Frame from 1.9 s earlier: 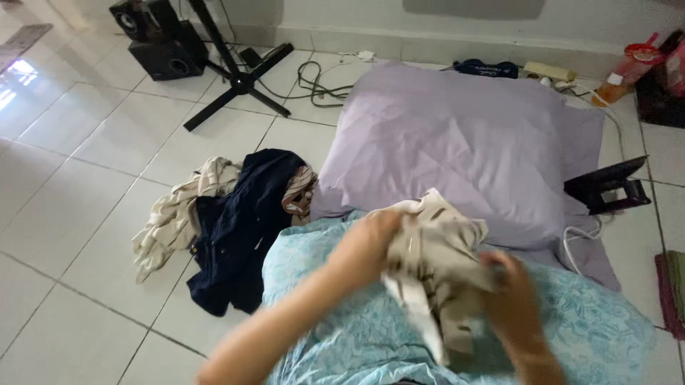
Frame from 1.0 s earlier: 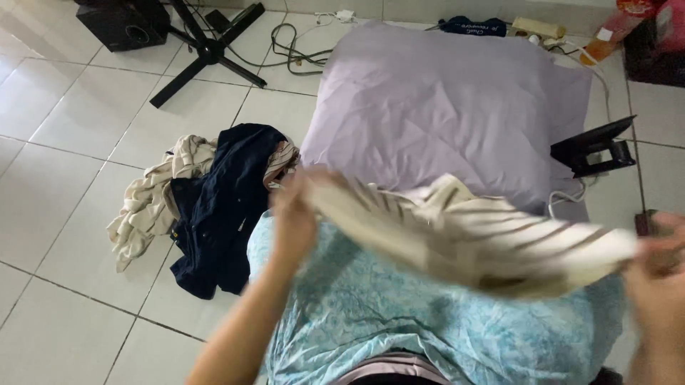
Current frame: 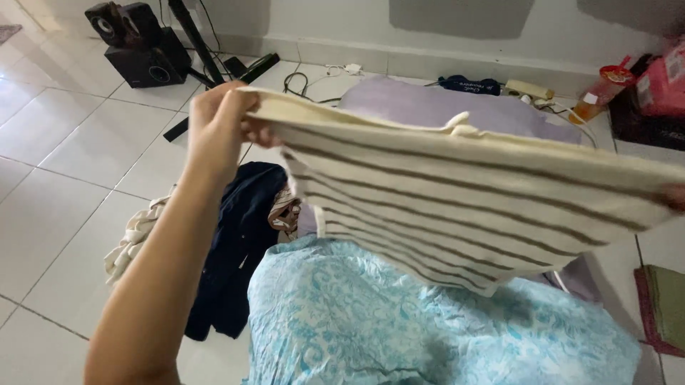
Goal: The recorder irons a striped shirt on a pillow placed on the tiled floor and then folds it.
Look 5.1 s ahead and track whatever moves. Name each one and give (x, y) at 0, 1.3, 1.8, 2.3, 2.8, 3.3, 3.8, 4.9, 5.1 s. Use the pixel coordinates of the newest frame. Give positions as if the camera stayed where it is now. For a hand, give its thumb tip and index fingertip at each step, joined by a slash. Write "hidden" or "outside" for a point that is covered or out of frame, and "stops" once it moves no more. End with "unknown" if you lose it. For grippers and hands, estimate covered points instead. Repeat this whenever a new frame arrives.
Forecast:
cream sleeveless shirt with brown stripes: (449, 192) (429, 152) (425, 156) (423, 142) (436, 153) (439, 152) (446, 157) (444, 174) (446, 169)
left hand: (248, 97)/(265, 107) (345, 170)/(331, 168) (333, 183)/(324, 163) (479, 166)/(466, 155) (474, 168)/(478, 170) (503, 241)/(501, 199) (474, 250)/(492, 233) (381, 155)/(367, 157) (360, 143)/(349, 138)
right hand: (624, 242)/(614, 218) (480, 224)/(483, 218) (478, 241)/(484, 234) (466, 186)/(464, 178) (489, 182)/(497, 168) (495, 185)/(491, 176) (495, 185)/(502, 167) (510, 197)/(513, 182) (506, 196)/(509, 177)

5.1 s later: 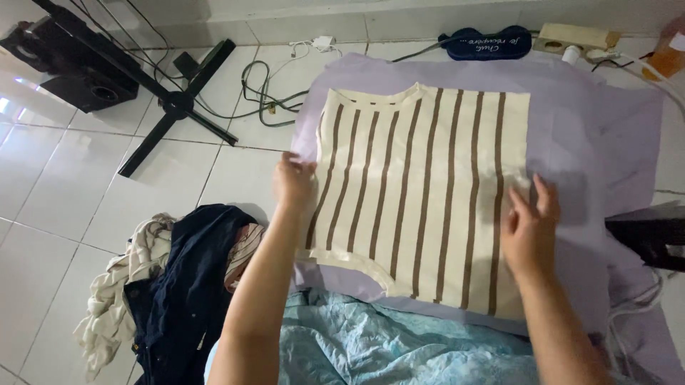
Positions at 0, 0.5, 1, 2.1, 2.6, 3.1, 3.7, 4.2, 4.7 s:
cream sleeveless shirt with brown stripes: (420, 192) (390, 187) stops
black clothes iron: (651, 237) (651, 237) (651, 237) (647, 219) (392, 256) (394, 249) (556, 225) (553, 252) outside
left hand: (317, 164)/(304, 159) (377, 156)/(363, 128) (426, 134)/(417, 107) (281, 255)/(268, 242) (274, 261)/(273, 251) (274, 259)/(278, 250) stops
right hand: (504, 214)/(507, 189) (471, 178)/(500, 158) (462, 124)/(487, 98) (678, 214)/outside (377, 252)/(404, 228) (375, 245)/(405, 222) (534, 198)/(597, 203) (532, 224)/(588, 227) outside

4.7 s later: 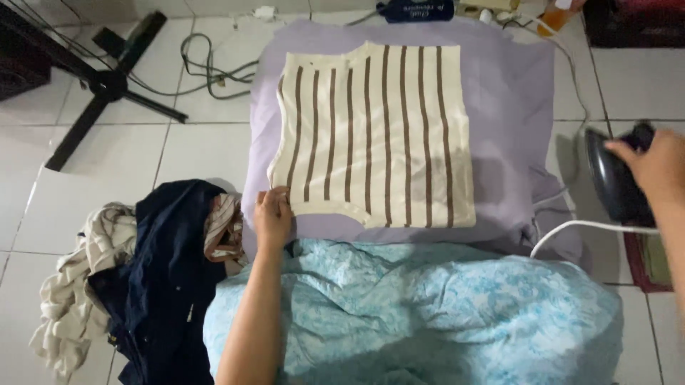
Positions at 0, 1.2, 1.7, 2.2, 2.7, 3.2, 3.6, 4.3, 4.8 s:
black clothes iron: (621, 176) (541, 148) (507, 153) (504, 144) (541, 178) (555, 164) (518, 166) (416, 189) (459, 207)
left hand: (282, 201)/(286, 191) (281, 200)/(284, 189) (281, 200)/(285, 189) (282, 200)/(287, 188) (282, 197)/(286, 187) (283, 200)/(286, 189) (283, 204)/(288, 191) (336, 213)/(341, 190) (329, 212)/(339, 190)
right hand: (605, 150)/(650, 152) (526, 124)/(568, 127) (487, 131)/(524, 128) (485, 120)/(524, 116) (524, 155)/(563, 160) (540, 141)/(585, 143) (502, 140)/(540, 139) (400, 198)/(422, 178) (441, 233)/(458, 212)

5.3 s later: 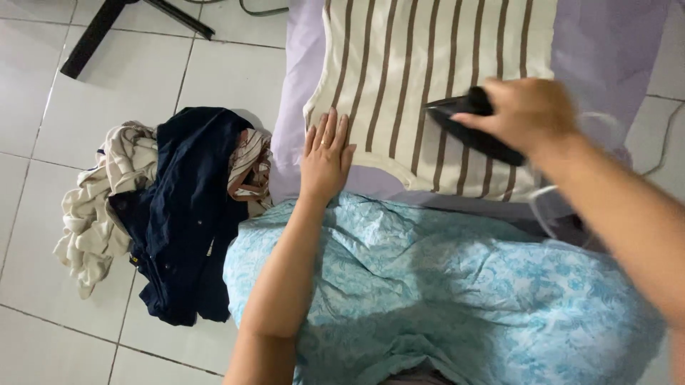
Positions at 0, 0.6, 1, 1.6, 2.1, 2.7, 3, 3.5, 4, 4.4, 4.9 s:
black clothes iron: (476, 126) (576, 156) (390, 109) (479, 89) (480, 140) (495, 85) (590, 63) (631, 92) (669, 76) (509, 14) outside
left hand: (352, 145)/(344, 115) (335, 139)/(323, 114) (316, 126)/(310, 133) (315, 125)/(308, 118) (345, 129)/(333, 100) (388, 85)/(367, 49) (383, 86)/(364, 52) (440, 73)/(440, 72) (248, 75)/(223, 40) (365, 112)/(337, 71) (370, 110)/(340, 70)
right hand: (457, 124)/(492, 108) (552, 129)/(599, 123) (369, 109)/(395, 86) (452, 74)/(493, 56) (460, 134)/(495, 117) (486, 73)/(525, 52) (569, 46)/(624, 35) (623, 65)/(670, 57) (656, 56)/(656, 72) (487, 22)/outside outside

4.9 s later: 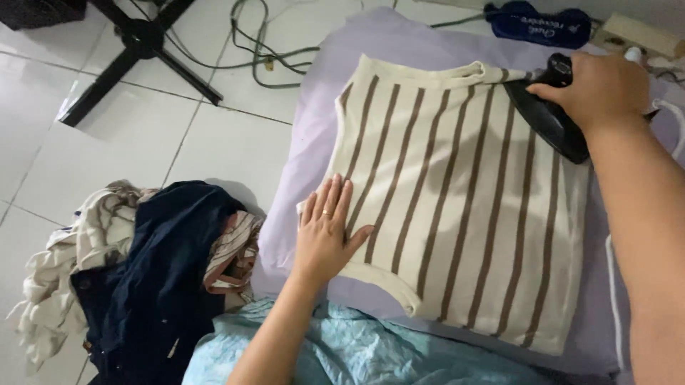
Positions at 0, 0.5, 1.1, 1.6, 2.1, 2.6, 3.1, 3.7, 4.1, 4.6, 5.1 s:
black clothes iron: (550, 109) (441, 160) (417, 138) (414, 100) (504, 157) (633, 157) (480, 212) (517, 233) (414, 245) (431, 270) (446, 282)
left hand: (370, 227)/(345, 182) (363, 214)/(339, 178) (367, 210)/(335, 176) (369, 210)/(338, 176) (369, 209)/(337, 175) (370, 206)/(341, 173) (354, 202)/(342, 170) (317, 222)/(314, 219) (324, 232)/(318, 228) (326, 229)/(317, 224) (327, 226)/(318, 221)
right hand: (527, 97)/(574, 85) (417, 157)/(448, 134) (392, 134)/(424, 110) (394, 84)/(430, 65) (483, 142)/(530, 117) (619, 126)/(659, 115) (460, 197)/(497, 189) (491, 217)/(532, 206) (387, 246)/(412, 223) (402, 268)/(438, 250) (419, 282)/(451, 262)

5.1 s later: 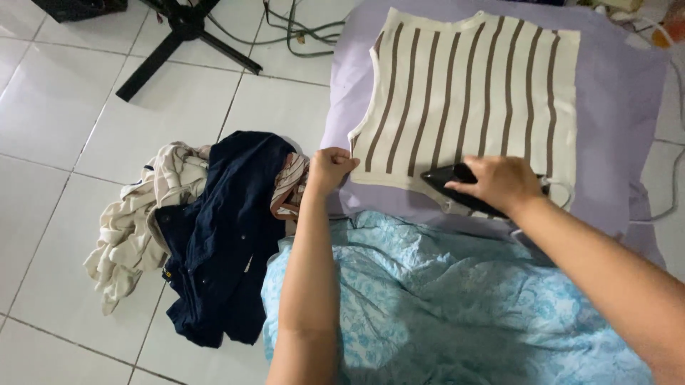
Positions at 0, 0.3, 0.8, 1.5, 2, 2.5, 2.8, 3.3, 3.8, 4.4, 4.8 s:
cream sleeveless shirt with brown stripes: (471, 115) (471, 115) (471, 115) (491, 75) (486, 72) (485, 75) (485, 76) (524, 107) (498, 115) (511, 109) (510, 98)
black clothes iron: (469, 188) (493, 195) (609, 177) outside outside outside outside outside outside (631, 151) (523, 151)
left hand: (357, 162)/(347, 159) (357, 161)/(348, 159) (368, 158)/(352, 147) (467, 116)/(463, 107) (476, 92)/(462, 82) (524, 147)/(550, 123) (529, 152)/(547, 133) (482, 155)/(488, 135) (378, 118)/(369, 129) (392, 122)/(380, 120) (422, 145)/(427, 129)
right hand: (446, 190)/(471, 172) (474, 199)/(498, 179) (611, 179)/(654, 177) outside outside outside outside outside outside (632, 153)/(654, 150) (496, 148)/(524, 134)

